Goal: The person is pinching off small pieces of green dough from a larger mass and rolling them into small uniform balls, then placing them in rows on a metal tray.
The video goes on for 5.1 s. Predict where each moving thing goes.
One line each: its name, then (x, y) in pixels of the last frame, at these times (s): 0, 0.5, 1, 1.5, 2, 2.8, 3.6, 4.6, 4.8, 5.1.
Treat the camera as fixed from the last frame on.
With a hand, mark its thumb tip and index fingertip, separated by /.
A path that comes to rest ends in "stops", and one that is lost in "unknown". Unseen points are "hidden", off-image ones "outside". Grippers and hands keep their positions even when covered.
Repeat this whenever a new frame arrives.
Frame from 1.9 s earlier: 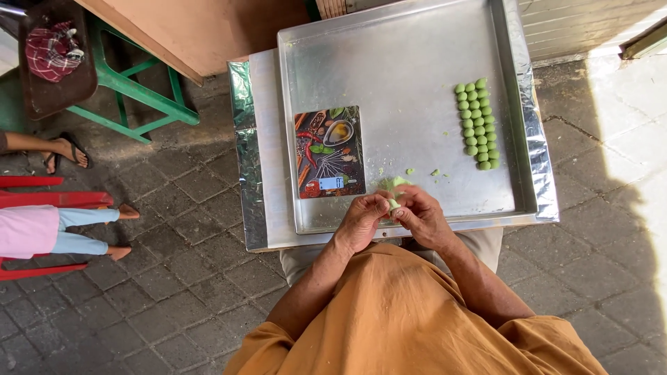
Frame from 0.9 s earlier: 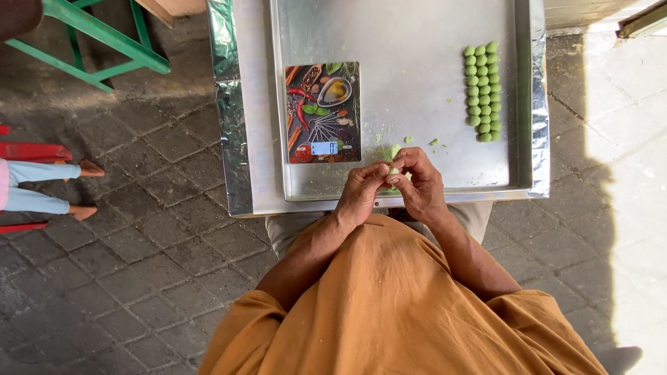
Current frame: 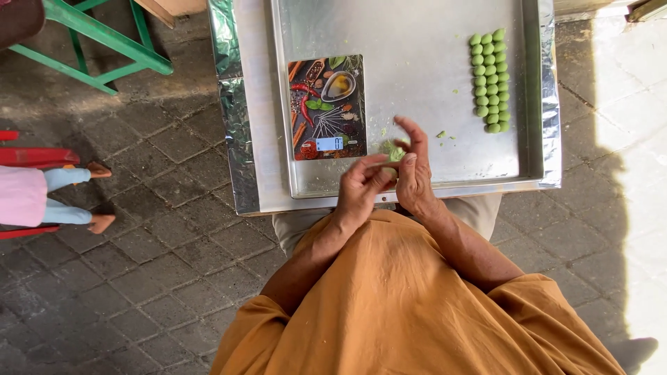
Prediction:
small green dough ball: (390, 173) (389, 162) (392, 163) (387, 158) (394, 164) (390, 164) (395, 168) (384, 161) stops
left hand: (388, 171)/(392, 155) (383, 161)/(387, 154) (388, 159)/(395, 157) (381, 156)/(386, 148) (391, 161)/(390, 162) (388, 164)/(389, 151) (390, 166)/(400, 154) (381, 163)/(380, 152) (380, 160)/(383, 156) (379, 156)/(387, 152)
right hand: (408, 156)/(400, 122) (396, 169)/(392, 148) (394, 168)/(393, 154) (387, 165)/(385, 153) (401, 165)/(398, 162) (392, 163)/(387, 161) (392, 168)/(386, 168) (391, 157)/(383, 166) (392, 156)/(386, 162) (382, 165)/(387, 154)

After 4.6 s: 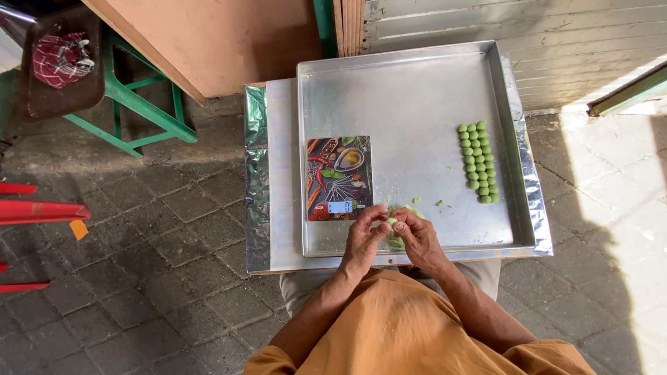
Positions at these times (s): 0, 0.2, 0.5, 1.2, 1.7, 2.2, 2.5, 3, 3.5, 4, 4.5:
left hand: (388, 224)/(387, 214) (387, 221)/(390, 218) (387, 217)/(393, 215) (400, 215)/(408, 192) (386, 217)/(398, 187) (368, 228)/(387, 188) (360, 226)/(382, 181) (396, 257)/(396, 183) (405, 268)/(414, 206) (396, 262)/(399, 198) (378, 251)/(402, 193)
right hand: (397, 219)/(389, 227) (397, 218)/(392, 224) (389, 226)/(393, 217) (398, 247)/(403, 198) (396, 278)/(391, 211) (389, 280)/(385, 214) (394, 264)/(400, 210) (403, 277)/(412, 204) (401, 271)/(409, 217) (390, 273)/(397, 215) unknown

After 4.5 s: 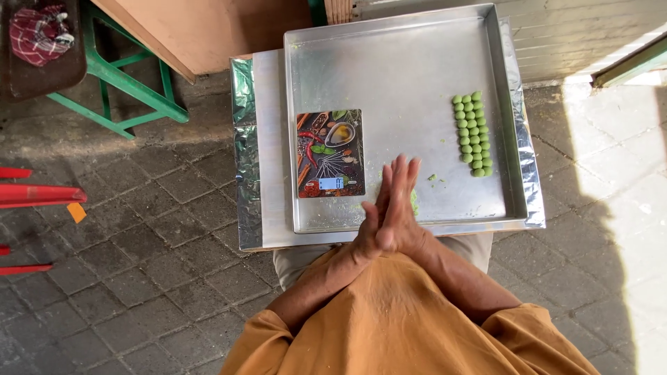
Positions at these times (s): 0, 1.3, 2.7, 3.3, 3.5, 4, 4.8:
left hand: (361, 224)/(387, 165) (381, 235)/(376, 177) (384, 246)/(381, 187) (360, 197)/(386, 165) (349, 182)/(359, 143) (349, 210)/(364, 156) (345, 196)/(367, 147)

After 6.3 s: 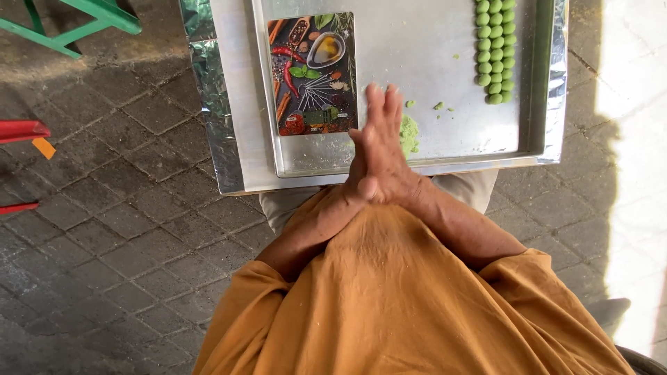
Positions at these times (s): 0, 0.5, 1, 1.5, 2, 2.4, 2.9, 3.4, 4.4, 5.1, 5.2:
small green dough ball: hidden (377, 155) (379, 148) (378, 146) (481, 100) (484, 92) stops
left hand: (351, 178)/(361, 119) (337, 117)/(389, 84) (329, 108)/(380, 83) (330, 108)/(379, 82) (323, 120)/(359, 90) (325, 123)/(358, 92) (344, 127)/(372, 104) (398, 148)/(402, 134) (404, 144)/(397, 142) (397, 130)/(399, 119) (400, 135)/(398, 119)
right hand: (376, 163)/(377, 98) (391, 148)/(392, 88) (378, 161)/(377, 135) (376, 153)/(378, 139) (475, 101)/(486, 98) (481, 100)/(499, 86) (495, 109)/(486, 95) (408, 138)/(405, 125) (414, 133)/(413, 125) (405, 137)/(411, 121) (401, 137)/(407, 126)

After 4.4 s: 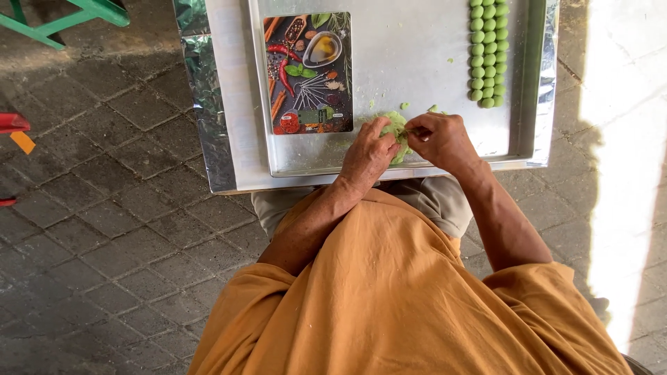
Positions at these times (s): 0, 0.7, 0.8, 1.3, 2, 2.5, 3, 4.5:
small green dough piece: hidden (399, 130) (395, 125) (359, 105) (309, 78) (309, 78) (309, 78) (376, 141)
left hand: (399, 145)/(391, 143) (393, 130)/(395, 119) (396, 136)/(394, 120) (335, 91)/(333, 89) (215, 98)/(218, 74) (220, 101)/(223, 79) (270, 98)/(272, 84) (381, 144)/(380, 130)
right hand: (409, 134)/(408, 126) (400, 137)/(406, 122) (397, 137)/(403, 126) (403, 133)/(401, 131) (397, 137)/(402, 136) (400, 137)/(403, 135) (404, 134)/(402, 127) (386, 132)/(384, 134)

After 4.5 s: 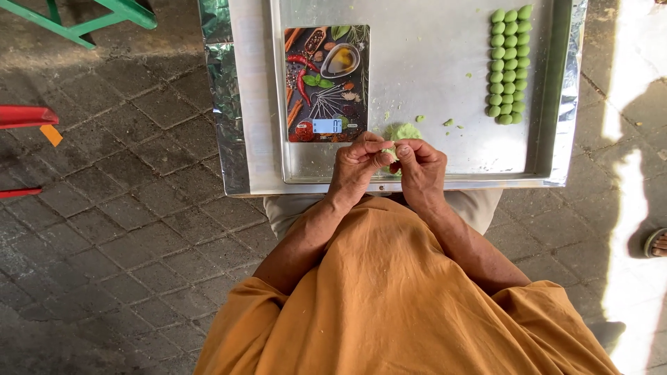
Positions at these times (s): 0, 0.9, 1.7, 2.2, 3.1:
small green dough piece: (390, 154) (390, 148) (400, 153) (408, 170) (416, 161)
left hand: (394, 158)/(394, 144) (388, 149)/(388, 140) (394, 154)/(395, 149) (400, 164)/(401, 183) (412, 166)/(417, 152)
right hand: (400, 146)/(397, 148) (392, 146)/(392, 140) (396, 157)/(394, 159) (401, 173)/(407, 164) (429, 153)/(429, 149)

